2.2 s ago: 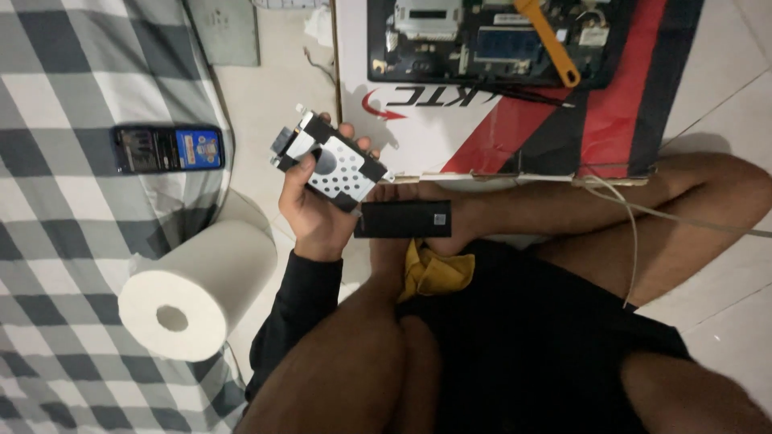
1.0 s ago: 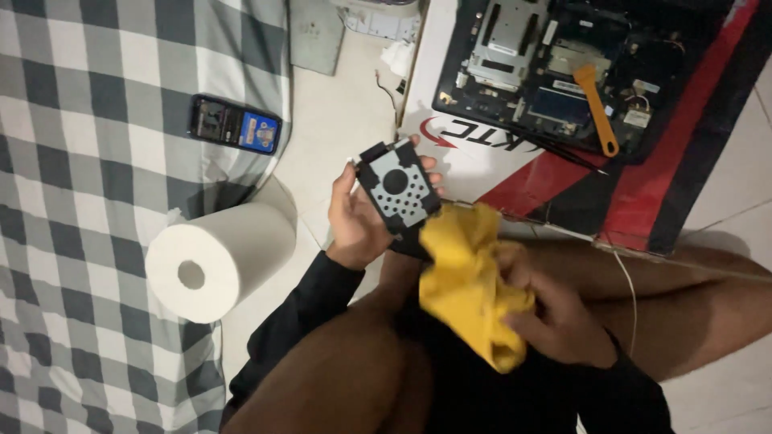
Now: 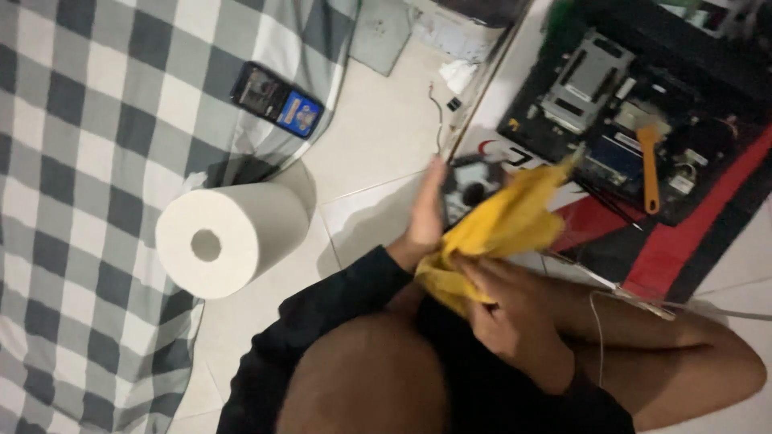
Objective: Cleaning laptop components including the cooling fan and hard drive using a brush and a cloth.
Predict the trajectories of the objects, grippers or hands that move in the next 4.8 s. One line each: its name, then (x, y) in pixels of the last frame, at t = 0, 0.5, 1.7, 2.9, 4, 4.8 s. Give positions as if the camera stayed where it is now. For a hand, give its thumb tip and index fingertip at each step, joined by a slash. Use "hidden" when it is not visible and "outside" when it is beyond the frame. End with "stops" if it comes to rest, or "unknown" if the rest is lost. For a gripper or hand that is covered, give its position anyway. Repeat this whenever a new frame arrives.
laptop hard drive in metal caddy: (475, 188) (443, 196) (440, 189) (440, 199) (454, 196) (444, 201)
yellow cloth: (501, 231) (516, 350) (446, 234) (445, 244) (455, 232) (461, 235)
left hand: (440, 163)/(478, 161) (388, 150)/(471, 147) (381, 168)/(452, 144) (382, 167)/(459, 157) (412, 172)/(474, 169) (393, 169)/(463, 160)
right hand: (470, 292)/(457, 255) (499, 203)/(525, 193) (416, 258)/(428, 231) (423, 275)/(425, 239) (435, 262)/(445, 216) (445, 253)/(453, 221)

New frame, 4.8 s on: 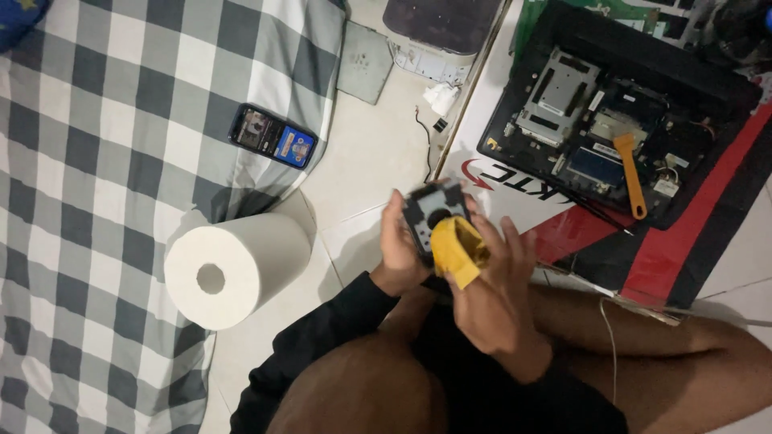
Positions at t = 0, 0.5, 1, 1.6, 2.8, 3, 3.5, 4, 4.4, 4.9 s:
laptop hard drive in metal caddy: (437, 217) (422, 213) (433, 214) (431, 208) (369, 200) (368, 198) (355, 198) stops
yellow cloth: (458, 250) (465, 265) (466, 261) (463, 255) (468, 326) (506, 337) (523, 300) (521, 300) (475, 291) (477, 274)
black power bank: hidden hidden hidden hidden (422, 275) (422, 275) (437, 279) (445, 293) (447, 222) (476, 203)
left hand: (390, 190)/(456, 178) (361, 180)/(433, 162) (374, 183)/(446, 167) (378, 181)/(445, 167) (394, 209)/(357, 181) (394, 207)/(360, 179) (433, 271)/(413, 246) (441, 301)/(425, 282) (429, 232)/(419, 232) (466, 191)/(467, 181)
right hand: (445, 267)/(450, 236) (467, 269)/(466, 241) (443, 275)/(445, 259) (447, 272)/(448, 254) (515, 358)/(496, 362) (591, 400)/(563, 402) (527, 297)/(518, 313) (496, 312)/(491, 293) (502, 301)/(503, 298) (542, 258)/(538, 250)

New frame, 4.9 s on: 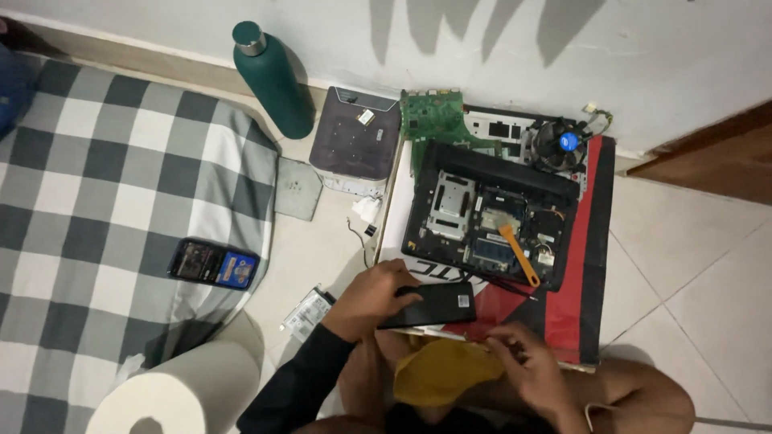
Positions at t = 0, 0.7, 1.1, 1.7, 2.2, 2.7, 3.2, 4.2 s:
black power bank: (427, 305) (401, 313) stops
orange brush: (519, 254) (519, 254) (519, 254) (519, 254) (519, 254) (516, 269) (567, 297) (533, 330)
black cooling fan with blue label: (564, 145) (564, 145) (564, 145) (564, 145) (564, 145) (566, 157) (516, 224) (460, 323)
left hand: (415, 297)/(415, 287) (418, 117)/(404, 108) (417, 117)/(405, 123) (423, 119)/(410, 122) (540, 160)/(545, 105) (569, 182)/(599, 127) (527, 275)/(567, 198) (484, 360)/(489, 294)
right hand: (494, 343)/(489, 337) (541, 259)/(568, 245) (542, 235)/(573, 238) (550, 231)/(579, 233) (530, 269)/(560, 249) (526, 285)/(535, 279) (571, 316)/(579, 300) (534, 333)/(514, 335)

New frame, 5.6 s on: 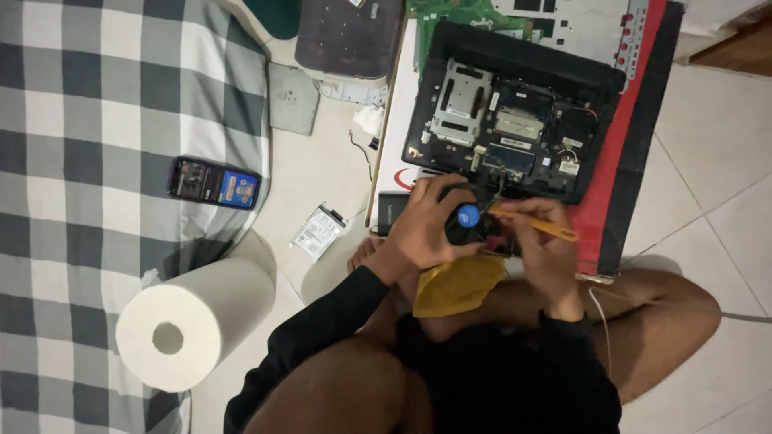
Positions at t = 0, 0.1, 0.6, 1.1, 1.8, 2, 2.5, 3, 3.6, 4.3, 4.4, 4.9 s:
orange brush: (531, 222) (530, 226) (530, 233) (526, 242) (529, 254) (529, 253) (531, 250) (539, 246) (541, 240) (527, 244) stops
left hand: (481, 244)/(472, 198) (481, 244)/(475, 194) (481, 244)/(474, 186) (474, 258)/(461, 181) (220, 207)/(167, 208) (222, 210)/(179, 207) (252, 208)/(194, 218) (258, 209)/(192, 218) (253, 211)/(189, 217) (353, 217)/(336, 207) (431, 248)/(433, 219) (474, 251)/(475, 200)
right hand: (518, 216)/(521, 211) (516, 219)/(522, 215) (517, 225)/(529, 228) (505, 233)/(514, 237) (508, 244)/(516, 244) (511, 243)/(516, 241) (519, 240)/(523, 239) (525, 237)/(535, 235) (529, 234)/(535, 233) (508, 236)/(516, 236) (507, 235)/(514, 236) (508, 238)/(509, 233)

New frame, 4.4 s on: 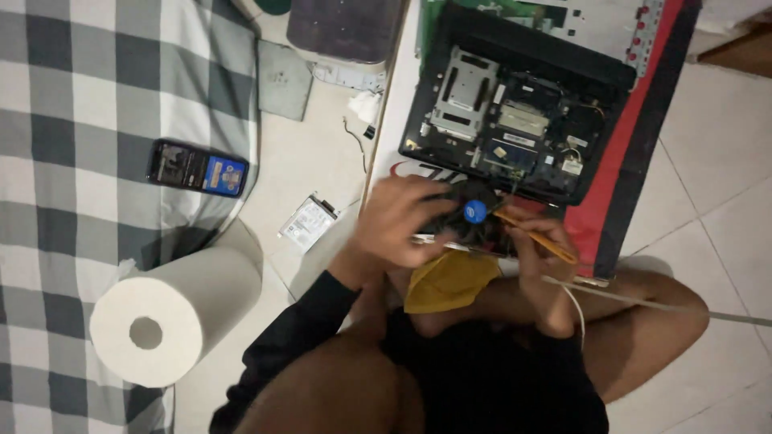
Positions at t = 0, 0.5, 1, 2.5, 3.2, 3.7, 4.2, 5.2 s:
orange brush: (534, 236) (533, 236) (528, 239) (566, 223) (564, 228) (561, 233) (558, 229) (539, 215)
left hand: (436, 235)/(440, 205) (479, 240)/(484, 187) (478, 232)/(475, 186) (236, 190)/(176, 202) (237, 188)/(170, 198) (239, 188)/(174, 192) (202, 193)/(184, 190) (486, 243)/(487, 177)
right hand: (512, 224)/(519, 226) (512, 227)/(514, 222) (509, 232)/(509, 227) (545, 218)/(547, 217) (547, 225)/(549, 225) (542, 229)/(544, 228) (542, 226)/(537, 222) (527, 208)/(507, 218)

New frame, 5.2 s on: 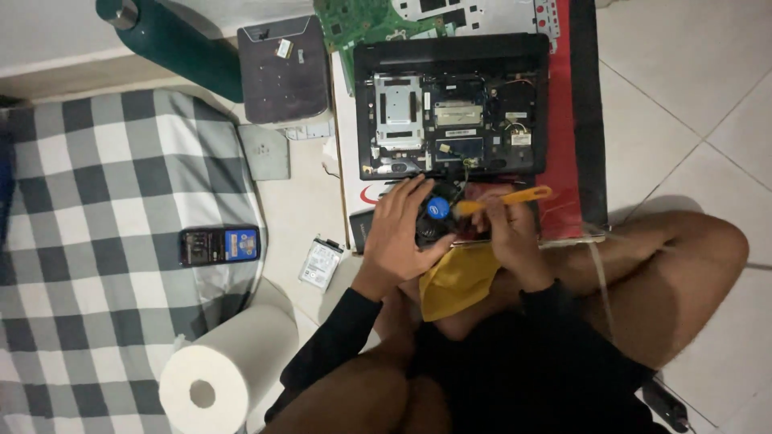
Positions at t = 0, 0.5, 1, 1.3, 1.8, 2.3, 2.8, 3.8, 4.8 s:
orange brush: (504, 199) (512, 196) (528, 210) (521, 205) (505, 200) (502, 200) (506, 210) (504, 215) (497, 207)
black cooling fan with blue label: (437, 211) (438, 210) (455, 206) (447, 206) (438, 204) stops
left hand: (454, 238)/(431, 179) (456, 236)/(430, 198) (456, 237)/(439, 189) (458, 236)/(435, 188) (457, 232)/(429, 187) (456, 230)/(427, 187) (451, 233)/(425, 187) (454, 235)/(427, 189) (437, 242)/(420, 187)
right hand: (489, 196)/(477, 210) (496, 194)/(485, 211) (513, 209)/(507, 214) (505, 203)/(502, 213) (494, 197)/(482, 206) (491, 201)/(479, 210) (493, 203)/(482, 217) (488, 211)/(478, 225) (483, 204)/(469, 207)

